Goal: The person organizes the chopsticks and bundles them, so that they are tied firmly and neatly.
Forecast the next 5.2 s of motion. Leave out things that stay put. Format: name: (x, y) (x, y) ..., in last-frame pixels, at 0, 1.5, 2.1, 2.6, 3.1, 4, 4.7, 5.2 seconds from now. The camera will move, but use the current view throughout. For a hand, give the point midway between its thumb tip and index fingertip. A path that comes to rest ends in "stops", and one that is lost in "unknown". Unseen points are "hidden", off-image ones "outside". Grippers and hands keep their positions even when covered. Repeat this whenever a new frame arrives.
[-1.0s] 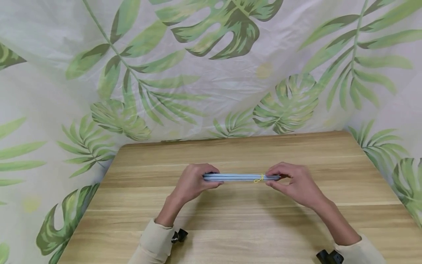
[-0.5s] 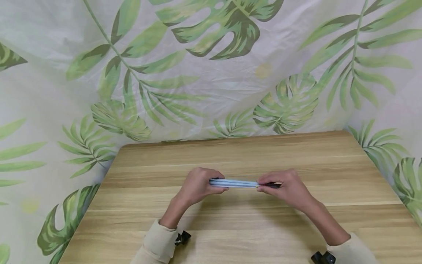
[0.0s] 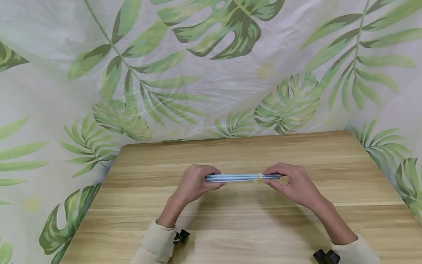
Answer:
yellow rubber band: (259, 177) (258, 177) (255, 183) (254, 180) (251, 183) (249, 182) (247, 181) (242, 177)
left hand: (215, 181) (218, 180) (222, 185) (221, 183) (223, 185) (222, 184) (223, 184) (218, 181)
right hand: (255, 179) (251, 179) (244, 183) (247, 182) (243, 183) (242, 183) (239, 181) (252, 177)

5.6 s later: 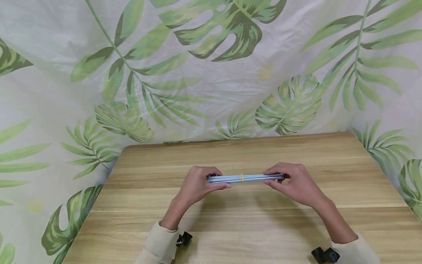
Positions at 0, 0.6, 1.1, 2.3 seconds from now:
bundle of light blue chopsticks: (245, 178) (244, 178) (244, 178) (237, 182)
left hand: (218, 183) (212, 180) (211, 180) (206, 183)

